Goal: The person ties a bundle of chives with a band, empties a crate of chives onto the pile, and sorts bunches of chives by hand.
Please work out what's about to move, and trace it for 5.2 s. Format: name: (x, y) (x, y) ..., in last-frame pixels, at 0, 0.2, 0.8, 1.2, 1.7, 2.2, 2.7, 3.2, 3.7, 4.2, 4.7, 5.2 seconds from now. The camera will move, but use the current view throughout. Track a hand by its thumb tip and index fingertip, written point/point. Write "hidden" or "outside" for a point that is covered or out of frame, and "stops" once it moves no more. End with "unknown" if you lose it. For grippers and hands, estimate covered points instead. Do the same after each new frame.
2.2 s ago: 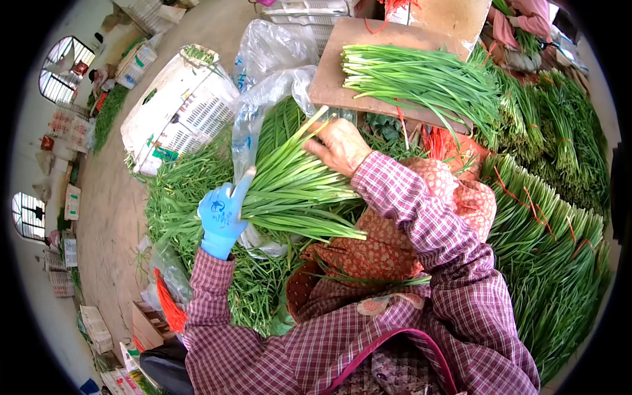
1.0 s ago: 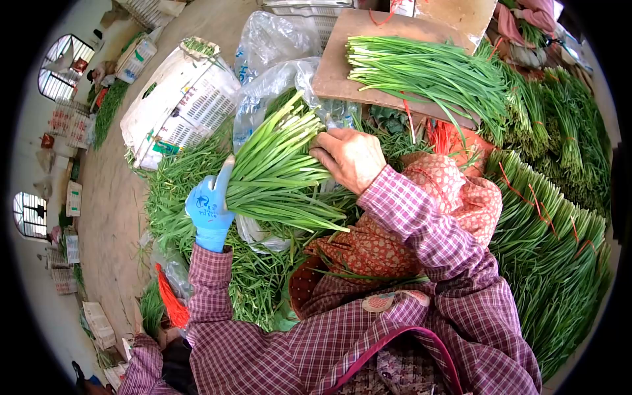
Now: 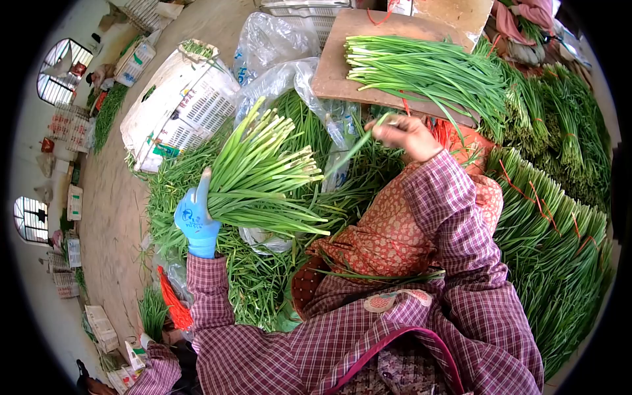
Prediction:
handful of green chives: (255, 183) (258, 183) (250, 183) (244, 176) (271, 176) (278, 179) (249, 182) (353, 157) (368, 174) (354, 178) (330, 191) (341, 200)
left hand: (225, 198)/(206, 168) (228, 194)/(208, 166) (218, 194)/(206, 168) (257, 218)/(255, 198) (281, 225)/(274, 199) (291, 230)/(283, 203) (258, 227)/(263, 220) (381, 208)/(395, 192) (289, 191)/(312, 202) (269, 152)/(287, 132) (241, 148)/(278, 120) (286, 152)/(298, 137)
right hand: (373, 129)/(371, 130) (349, 140)/(349, 133) (376, 134)/(383, 131) (362, 138)/(364, 132) (299, 124)/(304, 107) (306, 121)/(309, 107) (406, 111)/(414, 114) (379, 122)/(329, 138) (381, 142)/(352, 145) (393, 146)/(355, 147) (337, 164)/(315, 163) (331, 162)/(331, 139)

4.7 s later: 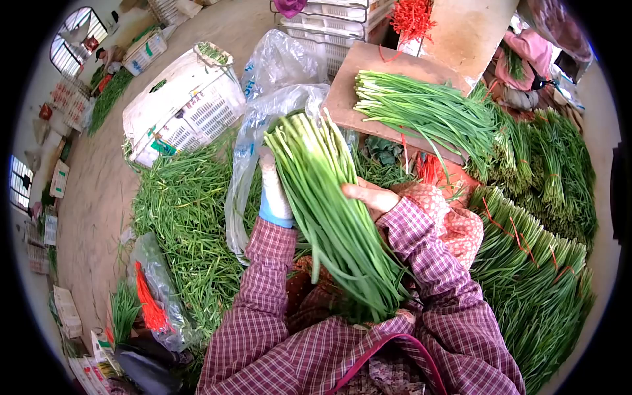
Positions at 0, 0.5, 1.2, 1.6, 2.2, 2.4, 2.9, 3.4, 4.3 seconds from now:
handful of green chives: (334, 207) (343, 217) (344, 221) (349, 222) (351, 224) (353, 225) (352, 225) (359, 234) (206, 174)
left hand: (261, 155)/(293, 136) (296, 167)/(308, 155) (298, 162)/(310, 153) (300, 166)/(312, 155) (313, 165)/(320, 154) (312, 164)/(320, 151) (310, 159)/(321, 154) (307, 160)/(318, 156) (150, 118)/(154, 107)
right hand: (345, 184)/(321, 182) (343, 180)/(340, 161) (335, 170)/(345, 150) (325, 178)/(338, 140) (331, 178)/(329, 146) (328, 174)/(327, 150) (340, 153)/(344, 136) (406, 122)/(407, 129) (456, 60)/(446, 54)

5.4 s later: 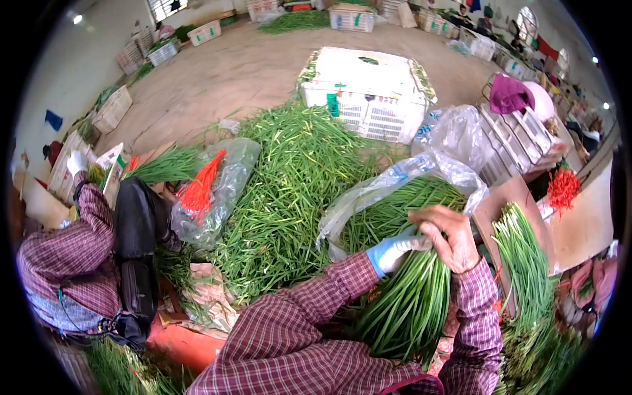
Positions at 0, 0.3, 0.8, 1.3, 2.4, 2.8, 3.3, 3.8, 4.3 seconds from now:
handful of green chives: (412, 296) (402, 300) (399, 311) (379, 257) (404, 214) (422, 266) (425, 269) (423, 267) (423, 260)
left hand: (425, 238)/(438, 230) (414, 248)/(430, 248) (425, 277)/(432, 278) (372, 185)/(386, 181) (479, 260)/(486, 258) (460, 335)/(465, 332) (461, 345)/(469, 341) (457, 347)/(464, 344) (451, 347)/(457, 345)
right hand: (424, 224)/(418, 216) (409, 230)/(399, 219) (400, 251)/(395, 242) (387, 249)/(420, 162) (400, 246)/(418, 214) (479, 272)/(478, 264) (456, 285)/(462, 279) (486, 297)/(481, 296) (438, 280)/(439, 268)

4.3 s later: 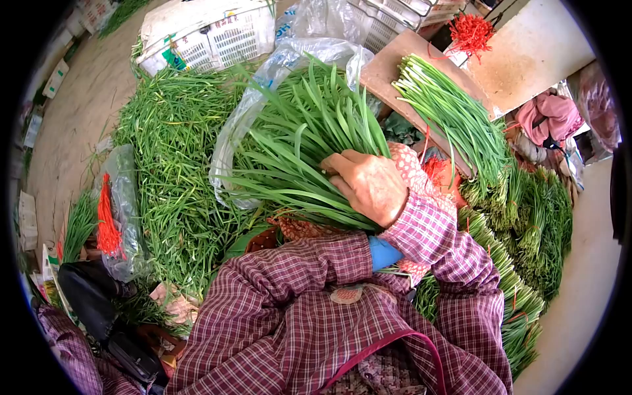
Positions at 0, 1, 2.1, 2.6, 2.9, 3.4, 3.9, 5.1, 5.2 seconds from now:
handful of green chives: (316, 163) (318, 177) (533, 106) (448, 92) hidden hidden hidden hidden hidden
large bundle of green chives: (451, 109) (451, 109) (451, 109) (449, 110) (454, 106) (459, 105) (464, 116) (471, 125) (470, 125)
red tying band: hidden hidden (449, 121) (449, 121) (449, 121) (449, 121) (450, 121) (461, 106) (463, 107)
left hand: (412, 241)/(418, 236) (421, 234)/(426, 233) (526, 74)/(523, 62) (426, 38)/(409, 21) (433, 113)/(459, 72) (424, 105)/(451, 80) (424, 102)/(451, 78) (446, 86)/(438, 85) (441, 88)/(435, 87)
right hand: (341, 180)/(334, 166) (342, 112)/(325, 108) (525, 128)/(542, 89) (444, 104)/(450, 75) (444, 108)/(453, 79) (466, 118)/(468, 102) (443, 122)/(444, 119) (450, 103)/(455, 100) (452, 104)/(458, 101)

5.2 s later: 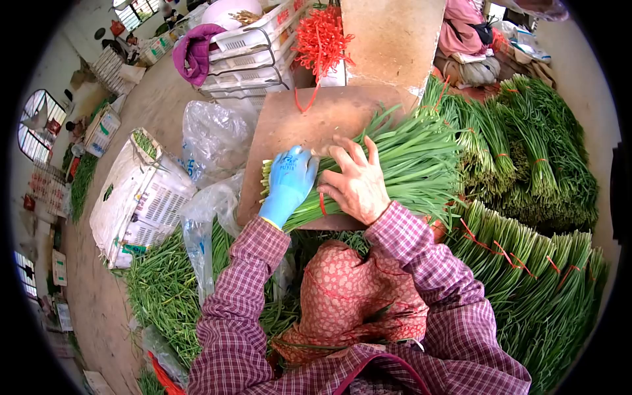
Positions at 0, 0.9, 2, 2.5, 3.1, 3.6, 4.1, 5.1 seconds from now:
large bundle of green chives: (375, 168) (367, 174) (376, 200) (379, 204) (381, 201) (378, 201) (378, 200) (376, 178)
red tying band: (322, 202) (323, 206) (336, 234) (336, 238) (333, 227) (332, 226) (333, 225) hidden
left hand: (314, 160)/(310, 161) (306, 146)/(286, 141) (329, 192)/(322, 187) (327, 204)/(325, 198) (343, 238)/(331, 212) (341, 236)/(331, 214) (342, 237)/(332, 220) (331, 213)/(314, 164)
right hand: (323, 189)/(326, 178) (324, 195)/(326, 184) (333, 212)/(342, 207) (333, 214)/(344, 211) (336, 227)/(349, 212) (333, 234)/(348, 209) (333, 231)/(346, 218) (319, 205)/(326, 198)

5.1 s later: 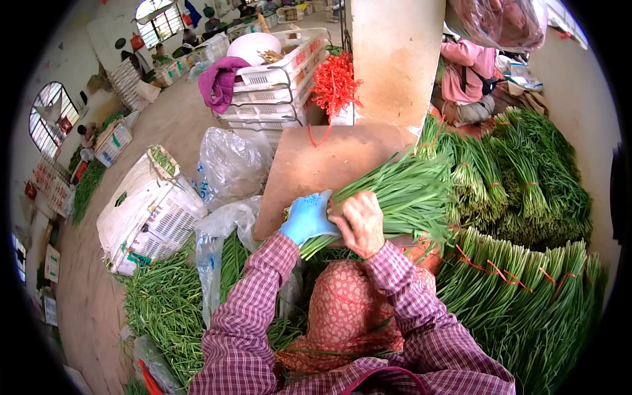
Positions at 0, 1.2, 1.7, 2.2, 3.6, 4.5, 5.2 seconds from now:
large bundle of green chives: (380, 200) (261, 140) (336, 136) (385, 147) (401, 189) (395, 184) (407, 196)
red tying band: hidden (313, 223) (331, 202) (348, 177) (350, 199) (344, 165) (355, 203)
left hand: (341, 232)/(327, 190) (241, 166)/(256, 150) (312, 219)/(290, 169) (367, 143)/(359, 122) (351, 218)/(341, 188) (353, 218)/(343, 183) (357, 211)/(356, 190)
right hand: (334, 219)/(340, 213) (340, 169)/(339, 170) (366, 185)/(364, 183) (387, 190)/(383, 190) (353, 188)/(354, 192) (351, 172)/(346, 175) (364, 217)/(360, 215)

